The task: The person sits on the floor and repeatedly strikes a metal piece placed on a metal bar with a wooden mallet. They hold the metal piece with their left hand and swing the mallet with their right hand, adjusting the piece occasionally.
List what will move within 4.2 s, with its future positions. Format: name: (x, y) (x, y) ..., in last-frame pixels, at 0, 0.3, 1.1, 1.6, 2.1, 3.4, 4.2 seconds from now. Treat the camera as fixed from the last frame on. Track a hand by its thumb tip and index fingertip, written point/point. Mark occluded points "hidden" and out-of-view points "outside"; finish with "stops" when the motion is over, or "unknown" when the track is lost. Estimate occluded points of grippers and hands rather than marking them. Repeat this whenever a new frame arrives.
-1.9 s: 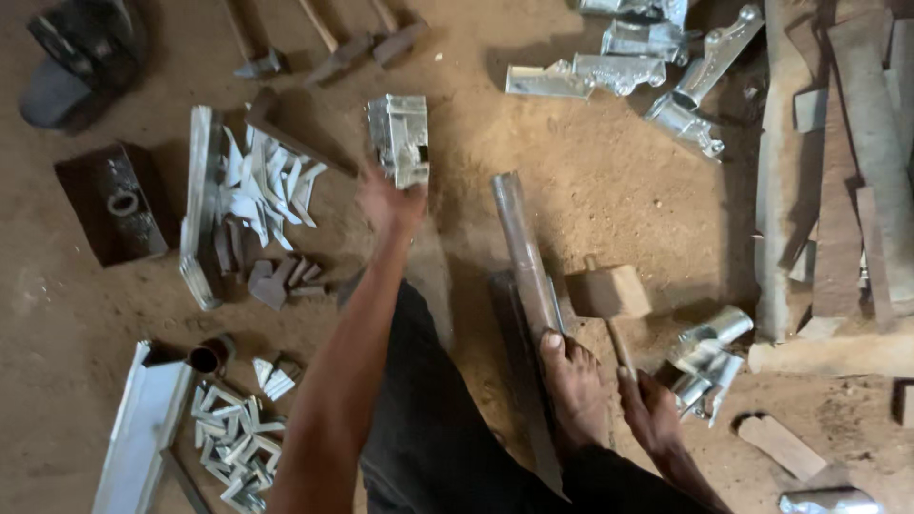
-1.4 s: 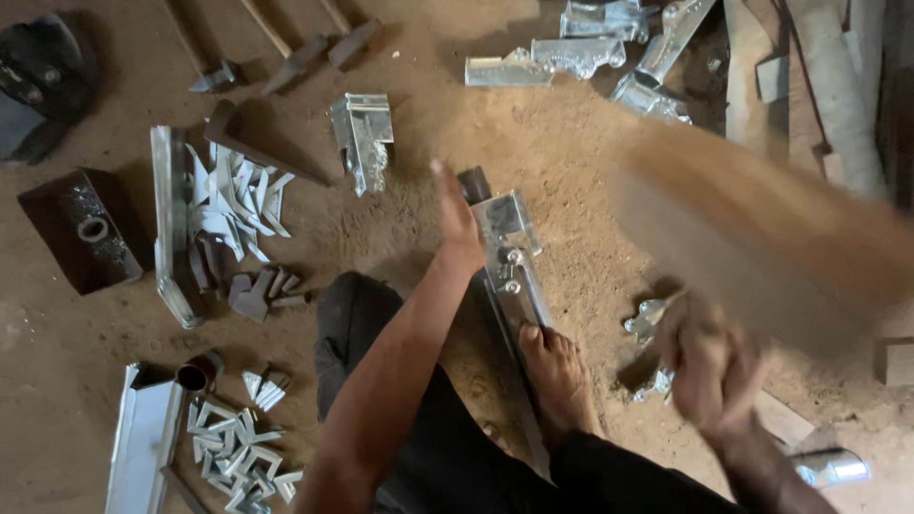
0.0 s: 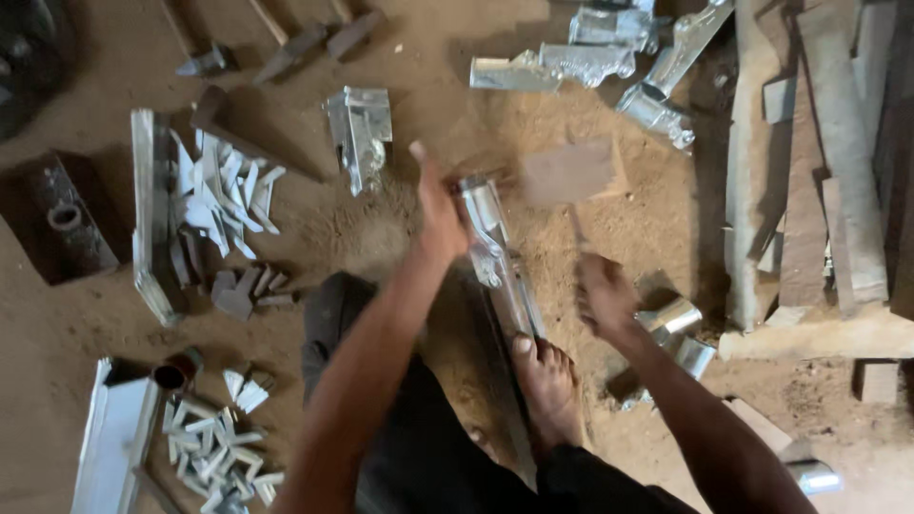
wooden mallet: (574, 176) (637, 262) (822, 418) (822, 375) (598, 300) (681, 233) (601, 251)
shiny sheet-metal bracket: (486, 228) (466, 160) (488, 210) (485, 223) (485, 224) (487, 213) (487, 213)
left hand: (425, 151)/(472, 164) (494, 191)/(477, 182) (431, 184)/(442, 194) (429, 202)/(454, 209) (427, 189)/(467, 204) (438, 180)/(511, 190) (468, 180)/(491, 188)
right hand: (595, 259)/(585, 284) (642, 330)/(631, 360) (688, 397)/(672, 392) (701, 407)/(700, 420) (594, 353)/(596, 346) (649, 333)/(639, 347) (597, 325)/(599, 346)

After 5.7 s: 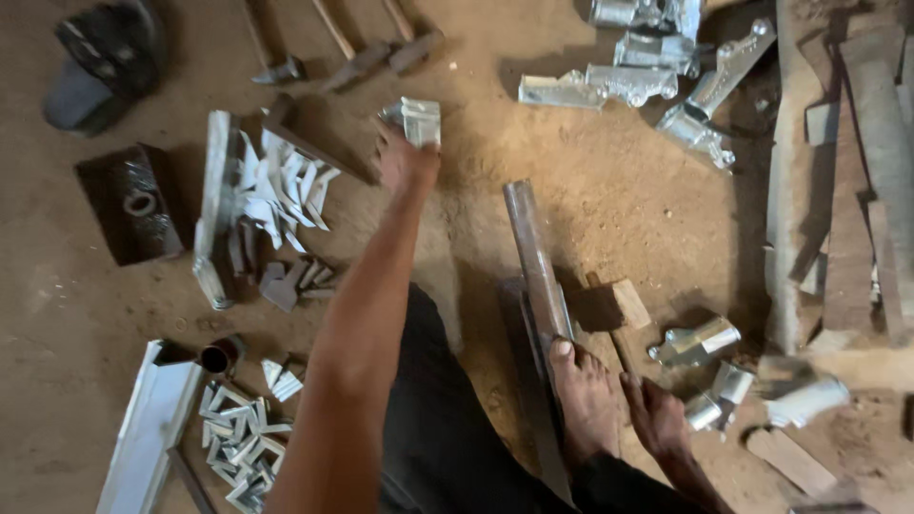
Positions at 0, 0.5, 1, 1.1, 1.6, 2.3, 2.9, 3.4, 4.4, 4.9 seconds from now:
wooden mallet: (610, 308) (657, 208) (725, 262) (578, 247) (743, 262) (677, 273) (683, 250) (717, 313) (656, 260) (666, 241)
shiny sheet-metal bracket: (418, 126) (539, 266) (523, 265) (513, 266) (513, 249) (508, 144) (522, 220) (515, 232) (528, 230) (521, 220)
left hand: (435, 136)/(384, 113) (533, 213)/(518, 204) (454, 173)/(508, 197) (455, 171)/(510, 199) (468, 155)/(540, 185) (540, 204)/(506, 163) (476, 190)/(480, 198) (469, 198)/(513, 206) (477, 205)/(534, 213) (491, 193)/(530, 196)
right hand: (626, 377)/(636, 400) (685, 343)/(679, 320) (648, 293)/(634, 290) (639, 293)/(626, 295) (658, 278)/(631, 279) (681, 346)/(670, 373) (690, 351)/(682, 369) (667, 350)/(645, 350) (674, 344)/(663, 351) (659, 348)/(654, 356)

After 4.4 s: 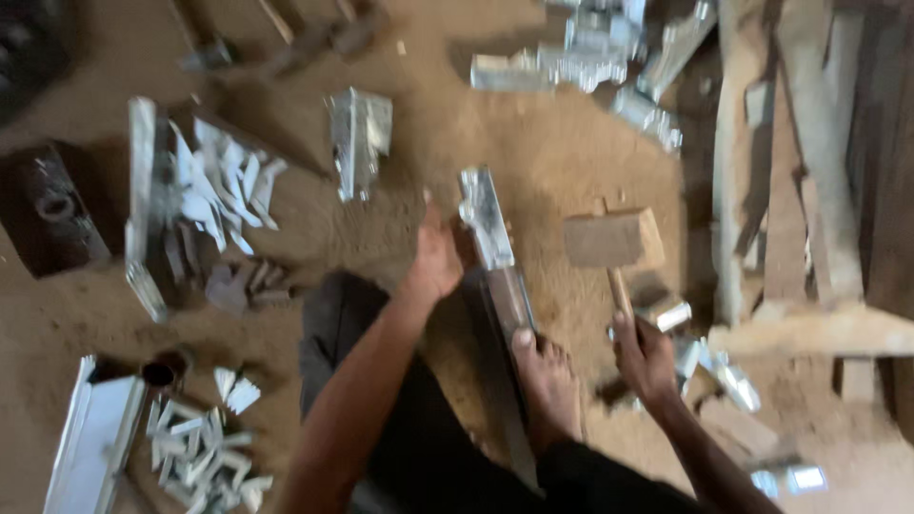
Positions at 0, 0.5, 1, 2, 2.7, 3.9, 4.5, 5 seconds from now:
wooden mallet: (611, 243) (619, 223) (589, 246) (570, 277) (593, 268) (557, 179) (591, 191) (634, 267)
shiny sheet-metal bracket: (486, 218) (479, 208) (478, 213) (487, 99) hidden (580, 399) stops
shiny sheet-metal bracket: (361, 140) (361, 140) (361, 140) (361, 140) (436, 236) (472, 238) (483, 235) (487, 222)
left hand: (432, 194)/(491, 200) (446, 182)/(487, 184) (452, 175)/(490, 187) (503, 120)/(521, 129) (448, 204)/(409, 170) (416, 145)/(489, 170) (480, 168)/(494, 177) (503, 263)/(489, 195)
right hand: (630, 323)/(620, 331) (616, 328)/(611, 336) (599, 324)/(598, 343) (581, 344)/(594, 360) (602, 329)/(601, 328) (584, 269)/(573, 284) (592, 270)/(589, 302) (633, 332)/(627, 365)

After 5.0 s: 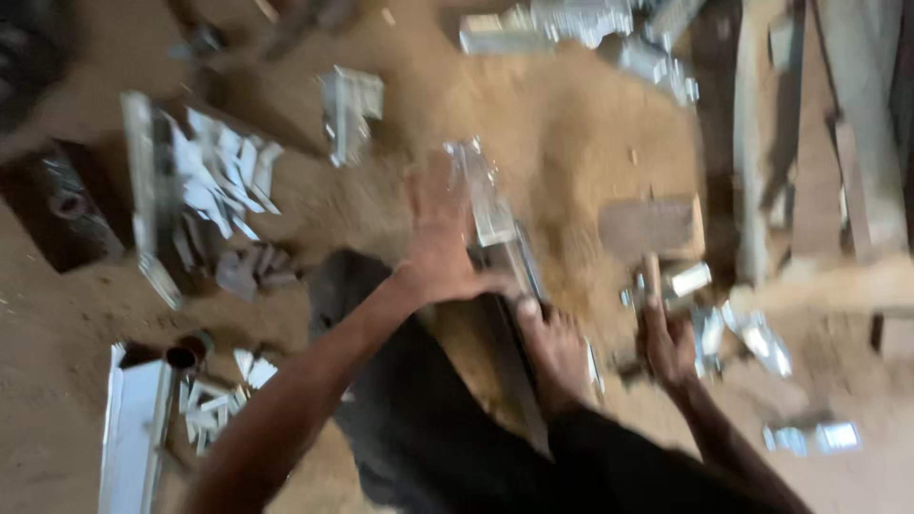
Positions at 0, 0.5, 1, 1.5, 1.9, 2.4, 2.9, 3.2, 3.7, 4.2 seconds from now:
wooden mallet: (650, 231) (850, 366) (590, 209) (574, 217) (644, 193) (893, 235) (629, 201) (705, 243) (571, 224) (587, 257)
shiny sheet-metal bracket: (483, 193) (489, 180) (480, 192) (483, 186) (487, 188) (483, 185) (482, 184) (485, 190) (467, 105) (717, 334)
shiny sheet-metal bracket: (351, 111) (351, 111) (351, 111) (351, 111) (351, 111) (351, 111) (351, 111) (351, 111) (351, 111) (362, 143)
left hand: (505, 234)/(486, 164) (431, 161)/(456, 175) (451, 159)/(490, 168) (466, 161)/(515, 163) (433, 163)/(505, 166) (456, 163)/(477, 172) (442, 157)/(508, 165) (452, 155)/(498, 166) (447, 92)/(485, 97) (362, 135)/(349, 110)
right hand: (650, 300)/(644, 333) (692, 334)/(676, 345) (615, 297)/(614, 322) (598, 274)/(597, 280) (654, 288)/(648, 310) (688, 317)/(645, 311) (667, 298)/(643, 307) (627, 301)/(620, 300) (590, 301)/(603, 320) (606, 331)/(614, 352)

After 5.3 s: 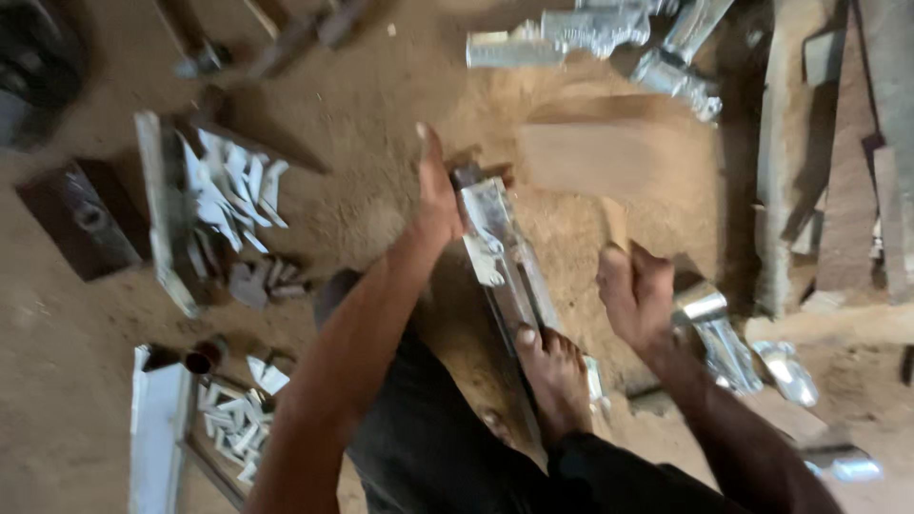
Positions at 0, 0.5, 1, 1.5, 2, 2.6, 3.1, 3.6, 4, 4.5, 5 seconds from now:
wooden mallet: (607, 160) (575, 145) (667, 217) (657, 241) (666, 295) (605, 210) (638, 222) (616, 206) (625, 218) (734, 180) (601, 176)
shiny sheet-metal bracket: (487, 231) (496, 212) (474, 175) (495, 203) (496, 191) (495, 199) (503, 196) (500, 183) stops
left hand: (416, 134)/(483, 153) (438, 114)/(524, 134) (500, 165)/(481, 159) (452, 175)/(438, 169) (430, 176)/(465, 196) (462, 164)/(517, 179) (441, 178)/(507, 177) (444, 161)/(500, 158) (454, 160)/(474, 166) (444, 166)/(513, 172) (464, 155)/(512, 168)
right hand: (629, 273)/(617, 269) (634, 236)/(615, 240) (669, 298)/(662, 333) (656, 315)/(651, 344) (658, 351)/(657, 348) (664, 291)/(654, 301) (647, 296)/(643, 319) (664, 309)/(646, 316) (627, 309)/(621, 329) (699, 308)/(680, 313) (618, 290)/(618, 310)

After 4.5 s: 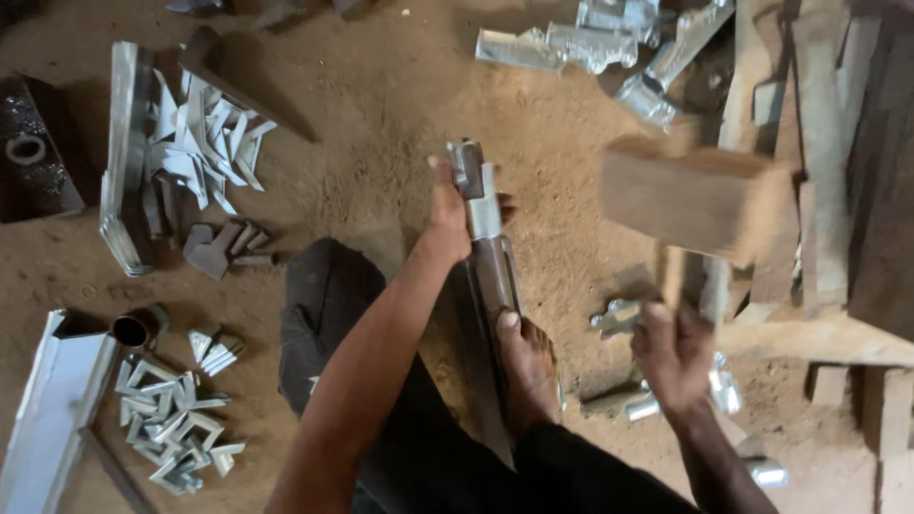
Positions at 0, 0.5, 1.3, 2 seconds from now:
wooden mallet: (690, 200) (573, 190) (563, 277) (649, 320)
shiny sheet-metal bracket: (476, 191) (478, 191) (672, 400) hidden
left hand: (429, 160)/(494, 175) (449, 153)/(495, 171) (547, 254)/(491, 203) (502, 258)/(477, 248)
right hand: (655, 312)/(636, 316) (580, 296)/(579, 316) (589, 373)/(607, 337) (691, 390)/(677, 344)

